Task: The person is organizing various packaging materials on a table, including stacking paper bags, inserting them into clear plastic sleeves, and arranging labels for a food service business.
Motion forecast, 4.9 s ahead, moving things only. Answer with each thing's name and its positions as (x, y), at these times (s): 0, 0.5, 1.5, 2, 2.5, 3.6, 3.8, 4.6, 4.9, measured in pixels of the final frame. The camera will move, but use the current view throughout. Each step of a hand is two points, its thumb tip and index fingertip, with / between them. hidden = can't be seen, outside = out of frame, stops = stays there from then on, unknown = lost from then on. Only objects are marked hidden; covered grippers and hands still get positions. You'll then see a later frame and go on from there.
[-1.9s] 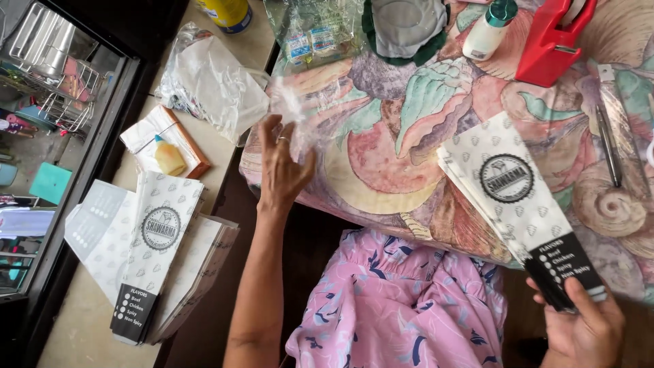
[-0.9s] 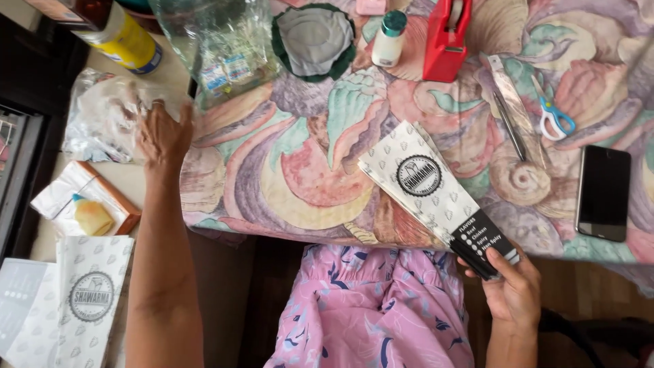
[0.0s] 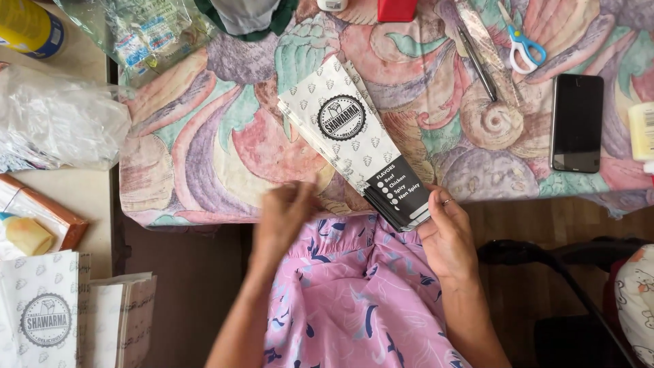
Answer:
stack of shawarma paper bags: (356, 143) (342, 149) (372, 148) (373, 150) (412, 145) (384, 116) (371, 138) stops
smaller stack of shawarma paper bags: hidden hidden hidden hidden (355, 166) (183, 131) (181, 138) (156, 148) (154, 147)
left hand: (307, 177)/(311, 192) (364, 175)/(370, 176) (379, 189)/(367, 171) (370, 202)/(360, 182) (359, 209)/(347, 176) (221, 155)/(200, 139) (207, 163)/(191, 152) (158, 177)/(124, 148) (263, 171)/(255, 165)
right hand: (432, 191)/(419, 183) (432, 194)/(419, 193) (393, 180)/(405, 163) (399, 183)/(414, 175) (423, 177)/(429, 165) (389, 170)/(396, 152) (377, 175)/(384, 161) (376, 173)/(385, 159) (373, 174)/(382, 155)

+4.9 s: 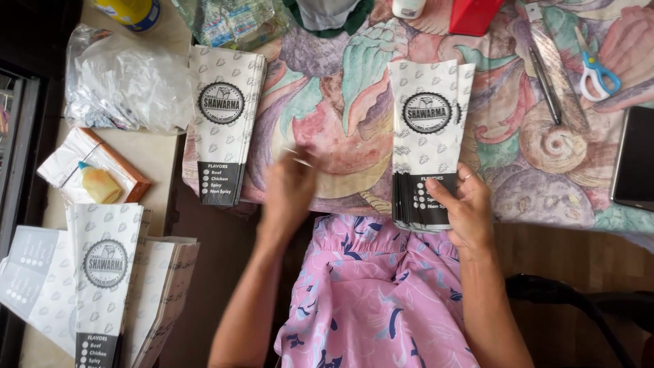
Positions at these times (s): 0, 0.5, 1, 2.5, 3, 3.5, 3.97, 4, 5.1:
stack of shawarma paper bags: (427, 143) (381, 145) (376, 144) (306, 120) stops
single shawarma paper bag: hidden hidden (379, 141) (425, 127) (426, 124) (425, 125) (417, 139) (416, 141) (415, 148)
ruler in clear plastic sleeve: (556, 66) (556, 66) (556, 66) (556, 66) (556, 66) (556, 66) (556, 66) (599, 62) outside
left hand: (321, 160)/(314, 153) (408, 159)/(397, 157) (398, 164)/(387, 157) (408, 209)/(412, 198) (400, 209)/(400, 208) (403, 185)/(418, 174) (436, 185)/(450, 155) (443, 187)/(450, 153) (467, 184)/(476, 186)
right hand: (425, 179)/(435, 163) (404, 188)/(422, 176) (402, 185)/(416, 177) (424, 212)/(424, 204) (424, 209)/(425, 204) (427, 203)/(427, 201) (562, 105)/(563, 99) (557, 103)/(561, 96) (576, 116)/(591, 114)

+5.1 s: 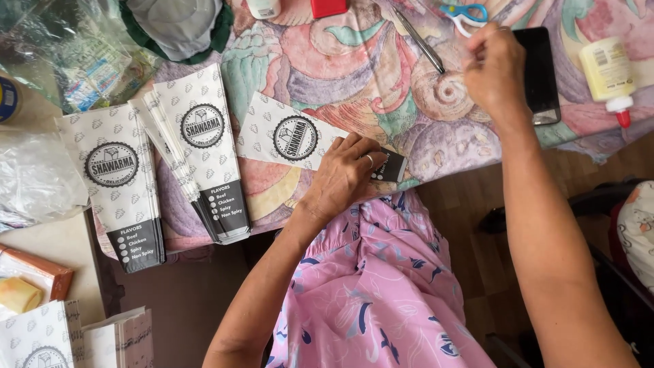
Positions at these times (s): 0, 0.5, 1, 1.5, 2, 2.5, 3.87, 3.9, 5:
ruler in clear plastic sleeve: (472, 29) (466, 193) (494, 175) (537, 178) (501, 205) (452, 182) (403, 188) (403, 188) (396, 191)
left hand: (376, 161)/(384, 160) (402, 175)/(380, 174) (397, 170)/(387, 177) (392, 170)/(384, 180) (394, 169)/(387, 173) (389, 164)/(392, 161) (366, 162)/(385, 160) (367, 163)/(385, 161) (347, 161)/(359, 156)
right hand: (455, 60)/(466, 54) (473, 217)/(470, 191) (483, 207)/(488, 192) (483, 173)/(507, 170) (454, 197)/(459, 198) (428, 186)/(439, 182) (419, 194)/(411, 178) (419, 195)/(412, 179) (417, 202)/(410, 182)

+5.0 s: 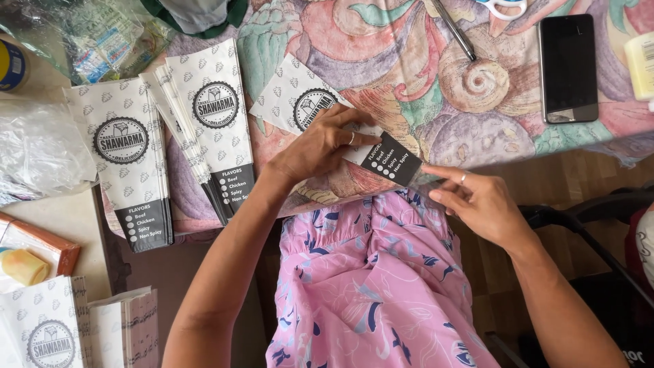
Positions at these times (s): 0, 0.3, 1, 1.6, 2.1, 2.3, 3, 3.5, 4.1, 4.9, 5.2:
ruler in clear plastic sleeve: (423, 182) (422, 181) (419, 186) (425, 194) (416, 192) (414, 191) (416, 190) (415, 191) (416, 187) (418, 193) (418, 195)
left hand: (367, 148)/(380, 143) (360, 147)/(382, 145) (337, 134)/(371, 137) (343, 129)/(361, 130) (347, 130)/(360, 130) (345, 130)/(360, 129) (345, 127)/(361, 128) (340, 124)/(358, 126) (290, 116)/(326, 118) (322, 134)/(324, 118) (347, 154)/(323, 124)
right hand: (437, 195)/(431, 174) (430, 190)/(434, 180) (422, 194)/(420, 178) (442, 212)/(441, 202) (415, 198)/(420, 195) (418, 199)/(422, 197) (425, 199)/(427, 198) (428, 199)/(421, 186) (416, 195)/(418, 186) (439, 209)/(437, 197) (445, 213)/(443, 203)

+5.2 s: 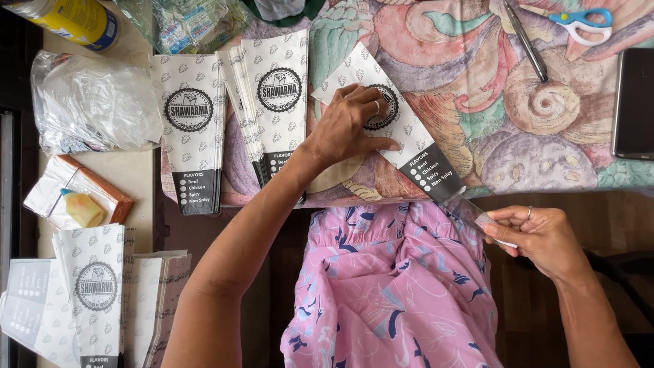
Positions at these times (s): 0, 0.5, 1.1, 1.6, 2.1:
ruler in clear plastic sleeve: (461, 208) (461, 209) (456, 201) (456, 208) (470, 224)
left hand: (401, 153)/(382, 121) (421, 157)/(393, 114) (426, 157)/(413, 120) (428, 158)/(412, 116) (446, 169)/(415, 104)
right hand: (488, 230)/(487, 219) (489, 239)/(488, 229) (457, 209)/(452, 207) (463, 221)/(456, 221) (500, 252)/(494, 248)

